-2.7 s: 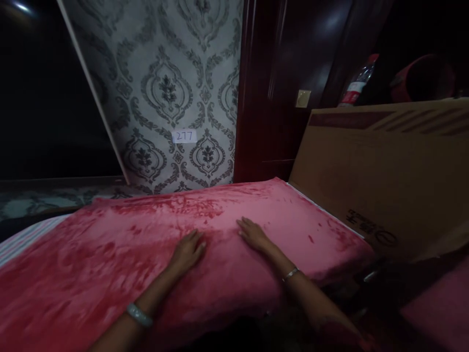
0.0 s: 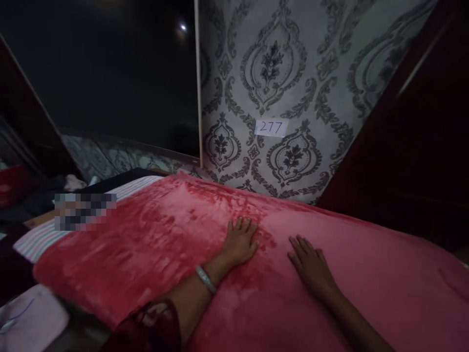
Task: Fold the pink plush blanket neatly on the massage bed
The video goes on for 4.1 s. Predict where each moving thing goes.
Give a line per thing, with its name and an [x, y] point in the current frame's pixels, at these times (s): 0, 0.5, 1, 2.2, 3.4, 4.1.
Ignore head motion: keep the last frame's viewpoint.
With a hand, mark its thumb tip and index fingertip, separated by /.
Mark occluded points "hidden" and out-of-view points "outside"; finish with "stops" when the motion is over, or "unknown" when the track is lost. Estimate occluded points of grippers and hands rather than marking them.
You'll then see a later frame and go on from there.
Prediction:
left hand: [262, 243]/[259, 226] [248, 227]/[249, 214] [212, 203]/[210, 197] [202, 199]/[201, 192] [125, 230]/[130, 219] [70, 248]/[67, 239]
right hand: [291, 255]/[288, 241] [294, 255]/[291, 240] [296, 256]/[293, 241] [296, 258]/[294, 242] [286, 276]/[282, 253] [286, 311]/[285, 285]

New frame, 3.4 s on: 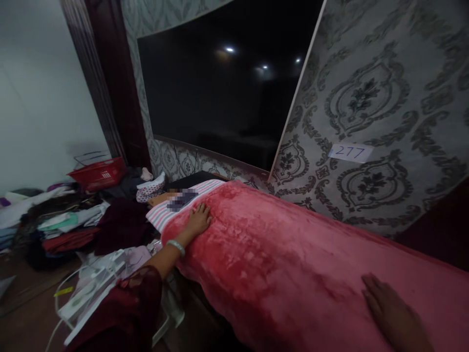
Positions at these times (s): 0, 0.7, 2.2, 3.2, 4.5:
left hand: [211, 217]/[211, 209] [184, 221]/[179, 214] [259, 281]/[262, 262] outside/[320, 332] [212, 210]/[210, 202]
right hand: [366, 299]/[357, 275] [370, 332]/[363, 309] [376, 328]/[366, 307] [376, 324]/[369, 304] [357, 327]/[354, 303]

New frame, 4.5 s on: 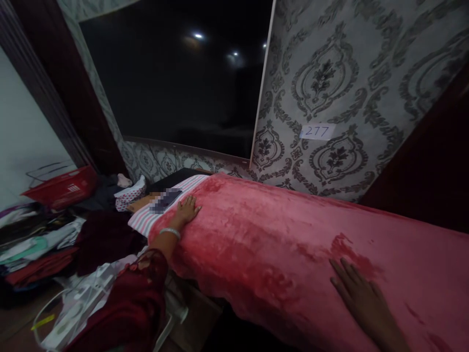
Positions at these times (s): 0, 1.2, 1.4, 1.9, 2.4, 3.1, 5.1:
pink plush blanket: [311, 254] [311, 254] [311, 254] [306, 262] [306, 252] [309, 260] [302, 262]
left hand: [198, 207]/[195, 199] [190, 197]/[186, 189] [191, 194]/[189, 189] [196, 196]/[196, 194] [190, 185]/[190, 187] [188, 186]/[189, 187] unknown
right hand: [334, 282]/[330, 263] [332, 274]/[328, 258] [335, 274]/[330, 258] [313, 251]/[310, 251] [323, 245]/[319, 251] [328, 244]/[322, 250] [321, 248]/[315, 243]

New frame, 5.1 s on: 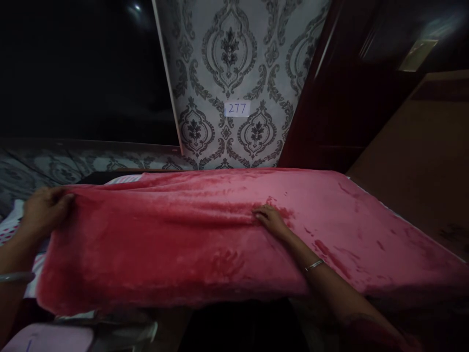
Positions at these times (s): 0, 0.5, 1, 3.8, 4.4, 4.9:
pink plush blanket: [245, 233] [244, 235] [251, 234] [251, 217] [266, 221] [269, 218]
right hand: [255, 216]/[251, 213] [257, 215]/[253, 218] [258, 214]/[256, 213] [254, 194]/[252, 190] [259, 245]/[250, 240] [262, 229]/[253, 225]

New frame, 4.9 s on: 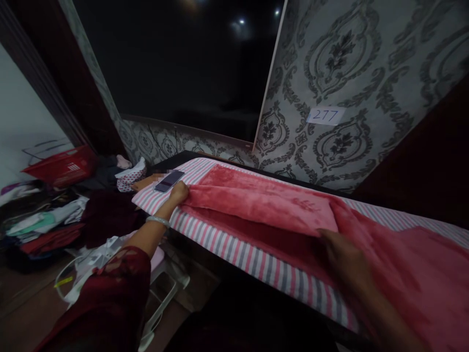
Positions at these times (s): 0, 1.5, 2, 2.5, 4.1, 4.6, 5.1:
pink plush blanket: [333, 235] [276, 202] [267, 194] [275, 218] [277, 217] [289, 219] [312, 217]
left hand: [192, 187]/[187, 189] [189, 192]/[192, 199] [191, 194]/[191, 199] unknown
right hand: [323, 240]/[311, 233] [224, 170]/[225, 173] [225, 167]/[225, 169] [233, 170]/[235, 170] outside outside outside

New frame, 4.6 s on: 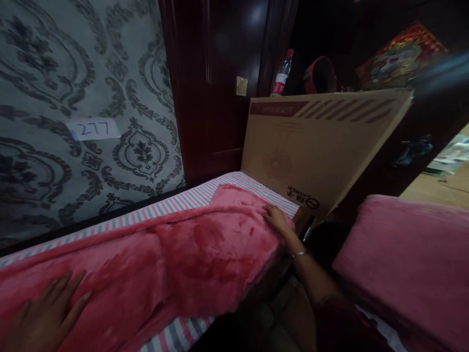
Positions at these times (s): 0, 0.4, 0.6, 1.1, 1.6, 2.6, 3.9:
pink plush blanket: [139, 279] [127, 284] [120, 288] [105, 298] [82, 326] [69, 333] outside
right hand: [265, 214]/[261, 211] [243, 222]/[237, 221] [229, 242]/[223, 241] [238, 276]/[241, 246] [215, 303]/[221, 265] [253, 261]/[245, 253] [214, 236]/[199, 235]

